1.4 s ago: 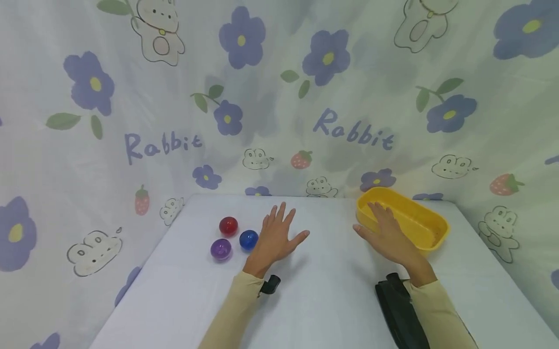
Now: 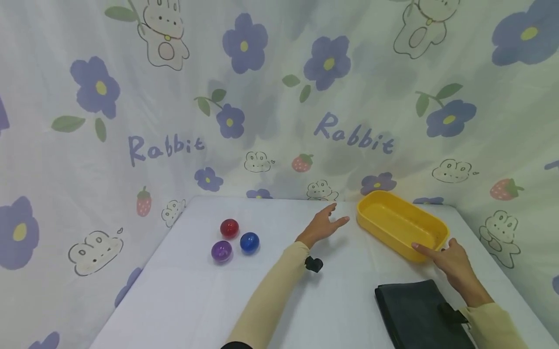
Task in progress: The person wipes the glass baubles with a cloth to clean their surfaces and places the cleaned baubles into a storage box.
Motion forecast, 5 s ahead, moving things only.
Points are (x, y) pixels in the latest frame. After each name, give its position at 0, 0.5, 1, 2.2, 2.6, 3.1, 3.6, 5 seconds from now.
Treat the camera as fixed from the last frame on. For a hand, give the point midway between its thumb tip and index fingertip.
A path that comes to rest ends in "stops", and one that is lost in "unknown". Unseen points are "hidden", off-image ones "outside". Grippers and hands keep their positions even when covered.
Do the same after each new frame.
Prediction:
yellow plastic storage box: (403, 225) (403, 226) (395, 227) (381, 229) (373, 229) (360, 227) (349, 226) (318, 228)
left hand: (334, 211) (337, 213) (341, 215) (345, 226) (337, 226) (327, 226) (315, 228) (285, 234)
right hand: (431, 242) (417, 242) (413, 243) (399, 242) (391, 241) (380, 239) (367, 237) (338, 235)

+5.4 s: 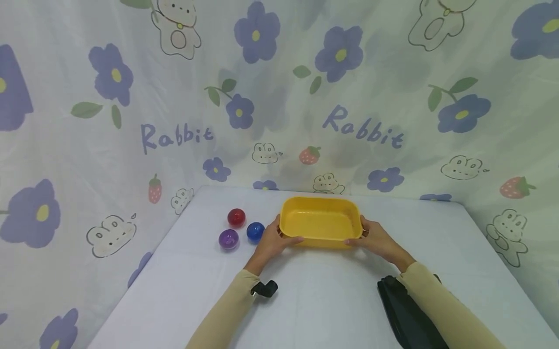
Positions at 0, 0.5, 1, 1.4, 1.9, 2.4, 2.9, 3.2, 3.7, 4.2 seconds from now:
dark gray cloth: (409, 317) (409, 317) (409, 317) (409, 317) (409, 317) (409, 317) (422, 314) (418, 312) (418, 304) (414, 295)
left hand: (287, 227) (285, 229) (285, 229) (285, 229) (285, 229) (285, 229) (284, 228) (278, 221) (240, 216) (213, 234)
right hand: (340, 229) (338, 231) (361, 221) (399, 235) (432, 265) (436, 295) (433, 295) (434, 297) (429, 288) (429, 287)

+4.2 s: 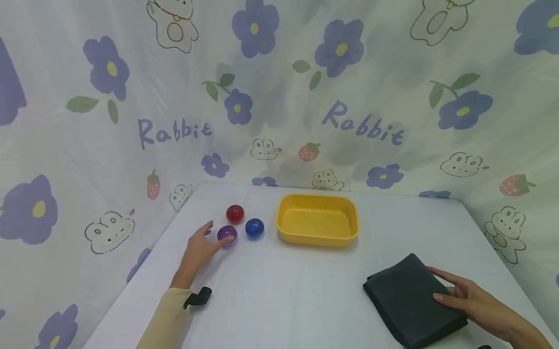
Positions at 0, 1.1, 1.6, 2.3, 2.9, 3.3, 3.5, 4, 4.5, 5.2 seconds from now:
dark gray cloth: (413, 301) (398, 295) (395, 292) (390, 268) (377, 242) (365, 225) (353, 216) (342, 214) (339, 215) (339, 222)
purple glass bauble: (227, 236) (228, 233) (228, 234) (247, 224) (278, 217) (295, 215) (306, 214) (320, 215) (323, 218) (325, 218)
left hand: (211, 231) (216, 234) (218, 235) (237, 225) (270, 218) (288, 217) (299, 216) (313, 217) (317, 218) (317, 218)
right hand: (427, 285) (415, 279) (410, 273) (399, 248) (388, 228) (374, 213) (360, 206) (339, 206) (326, 214) (330, 216)

